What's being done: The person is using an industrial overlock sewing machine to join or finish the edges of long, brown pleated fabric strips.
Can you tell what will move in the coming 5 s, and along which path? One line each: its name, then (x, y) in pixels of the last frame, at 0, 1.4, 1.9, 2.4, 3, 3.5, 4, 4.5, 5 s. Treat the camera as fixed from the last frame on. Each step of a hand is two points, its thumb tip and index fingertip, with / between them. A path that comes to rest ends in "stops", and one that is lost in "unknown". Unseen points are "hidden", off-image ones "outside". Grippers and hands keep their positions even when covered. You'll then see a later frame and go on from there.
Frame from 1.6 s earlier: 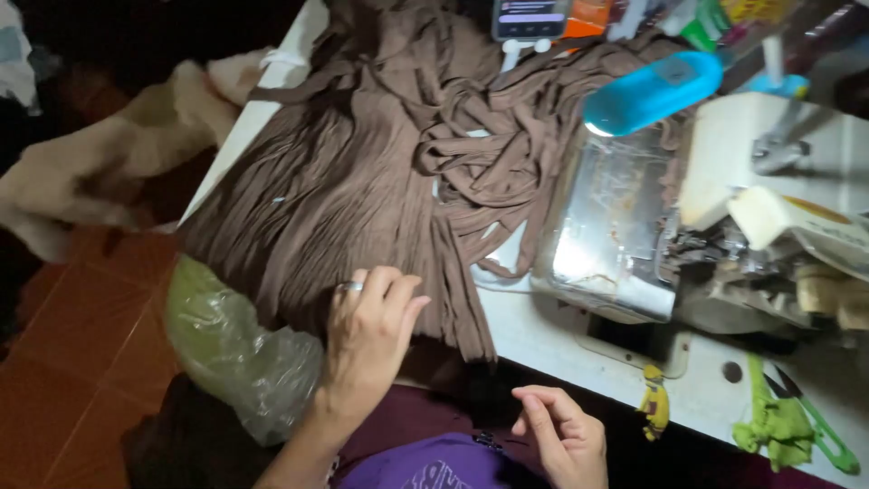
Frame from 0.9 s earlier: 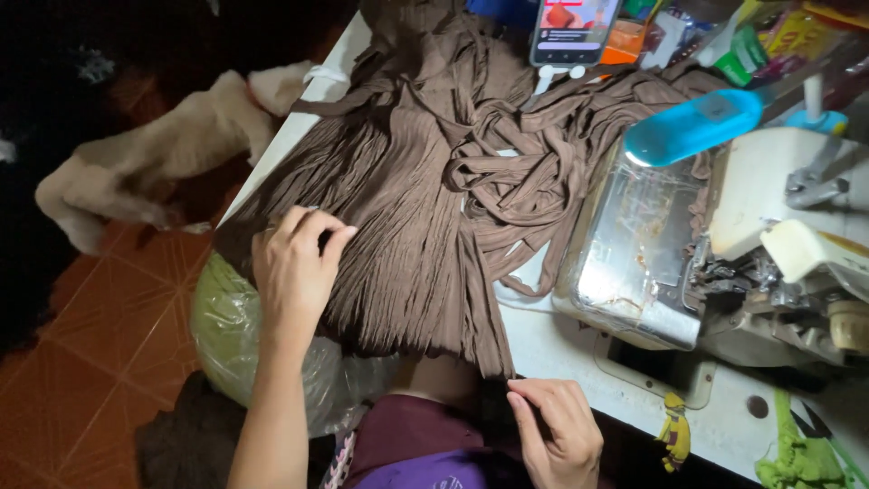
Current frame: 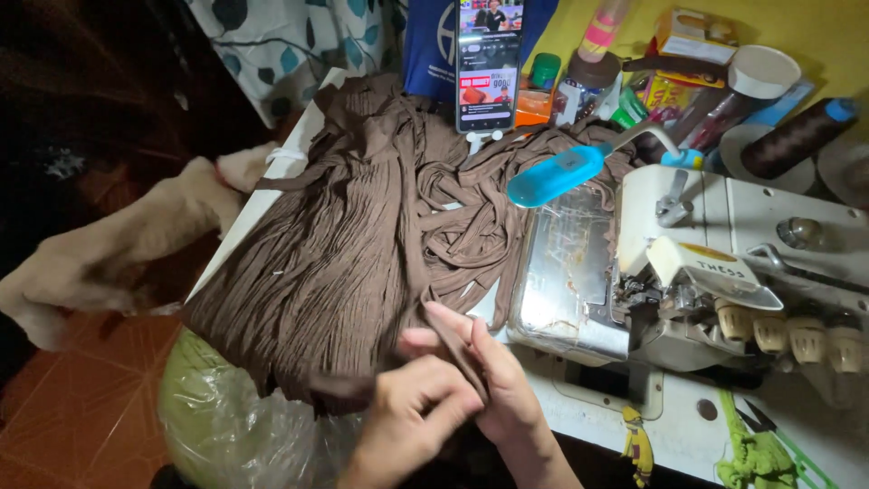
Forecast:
brown pleated fabric strip: (441, 333) outside (572, 425) (571, 375) (571, 425) (585, 397) (567, 404) (573, 403) (594, 395)
left hand: (478, 391)/(476, 404) outside (430, 339)/(435, 345) (468, 240)/(465, 219) (595, 398)/(611, 411) (577, 362)/(581, 375) (548, 354)/(563, 368) (593, 361)/(613, 354) (583, 289)/(584, 287)

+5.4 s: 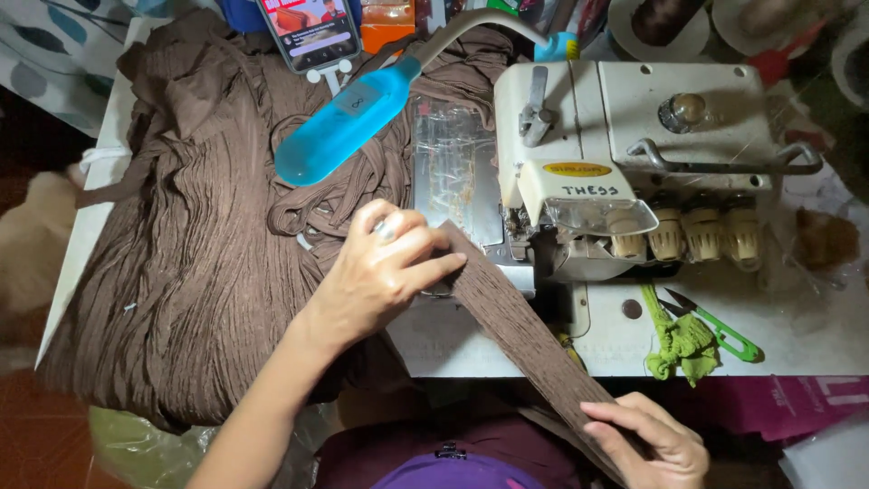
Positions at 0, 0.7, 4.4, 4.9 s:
left hand: (439, 251)/(457, 254) (423, 286)/(420, 285) (475, 348)/(512, 290) (476, 346)/(511, 291)
right hand: (580, 426)/(587, 402) (643, 412)/(642, 412) unknown

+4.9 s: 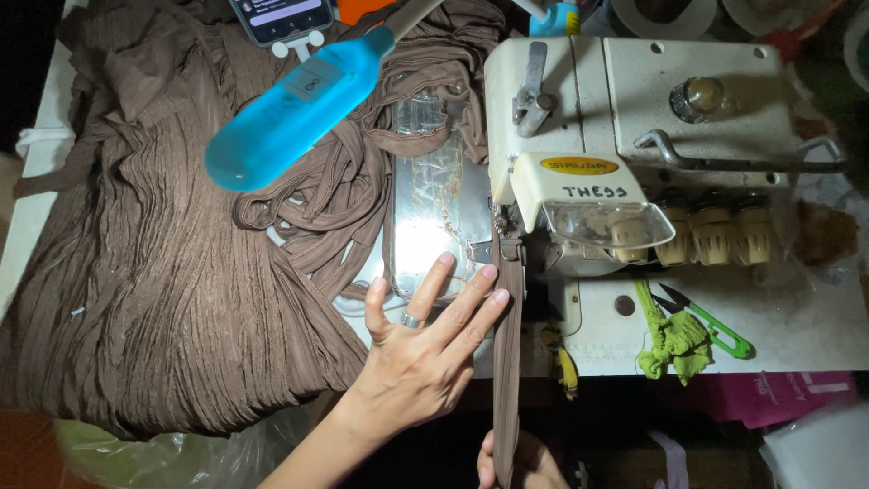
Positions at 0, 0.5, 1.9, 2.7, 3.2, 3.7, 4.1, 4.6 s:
brown pleated fabric strip: hidden hidden hidden hidden (289, 321) (373, 383) (434, 398) (505, 415)
left hand: (460, 350)/(499, 293) (460, 338)/(502, 291) (467, 338)/(482, 293) (157, 264)/(142, 268) (327, 390)/(320, 404) (337, 354)/(388, 321) (281, 331)/(311, 304) (498, 399)/(537, 385)
right hand: (489, 445)/(480, 448) (500, 400)/(499, 375) (543, 344)/(543, 351) (444, 410)/(441, 421) (362, 356)/(341, 324) (445, 426)/(429, 437) (537, 418)/(527, 430) (481, 452)/(484, 411)

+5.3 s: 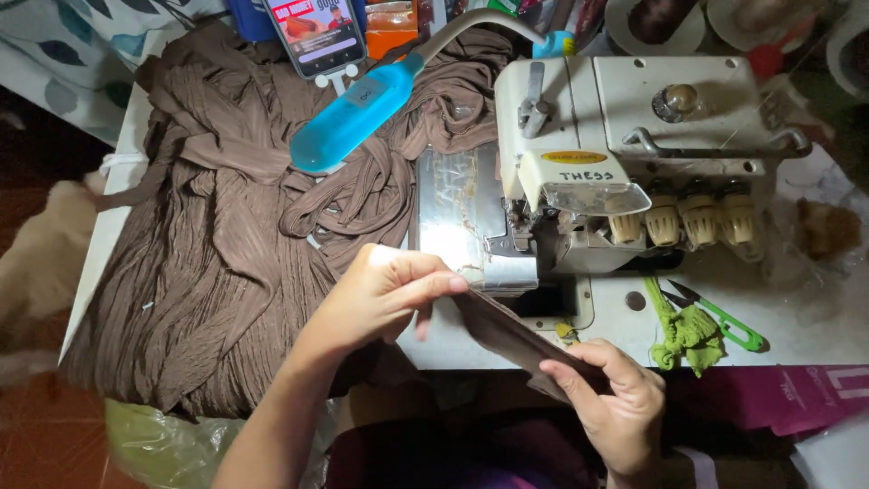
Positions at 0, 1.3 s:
brown pleated fabric strip: (513, 340) (522, 324)
left hand: (465, 283)/(449, 312) (470, 246)/(472, 246)
right hand: (552, 362)/(566, 355) (557, 398)/(545, 396)

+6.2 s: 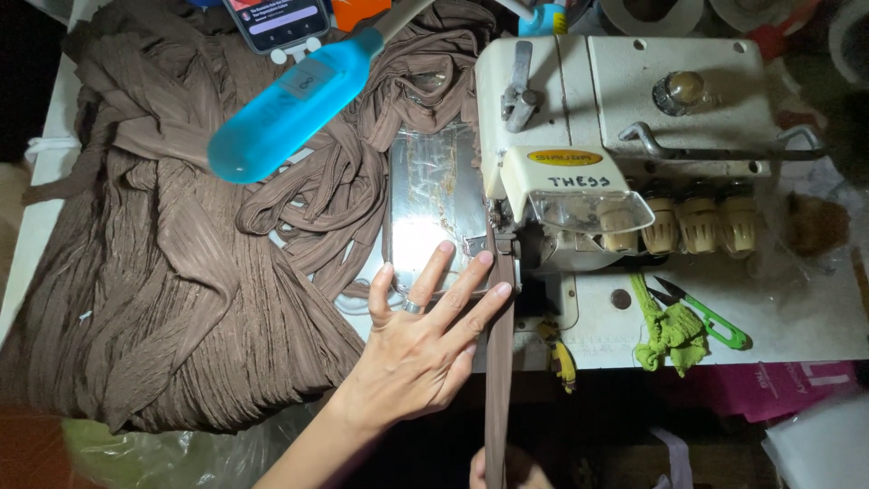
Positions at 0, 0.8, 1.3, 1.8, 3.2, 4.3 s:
brown pleated fabric strip: (500, 360) (507, 331) (511, 287) (521, 251) hidden hidden
brown pleated fabric strip: (198, 244) (198, 244) (198, 244) (198, 244) (300, 330) (526, 465)
left hand: (466, 345)/(504, 286) (471, 346)/(507, 287) (465, 344)/(504, 288) (496, 320)/(521, 257) (350, 363)/(359, 353) (515, 448)/(551, 413)
right hand: (483, 481)/(476, 478) (517, 379)/(486, 357) (503, 320)/(497, 337) (520, 321)/(511, 322) (362, 412)/(356, 356) (494, 436)/(502, 406)

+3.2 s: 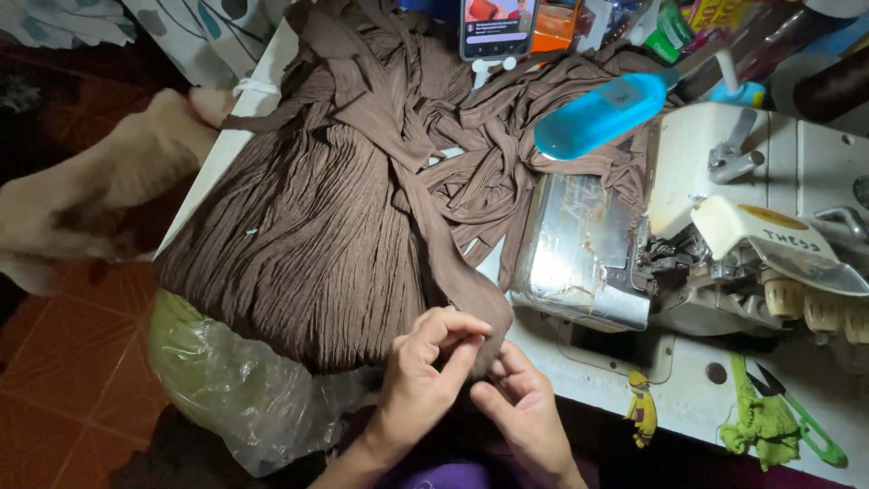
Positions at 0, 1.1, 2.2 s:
brown pleated fabric strip: (468, 292) (667, 471) (670, 387)
left hand: (473, 339)/(487, 332) (644, 457)/(692, 434) (568, 289)/(587, 286)
right hand: (472, 387)/(465, 337) (564, 456)/(574, 432) outside

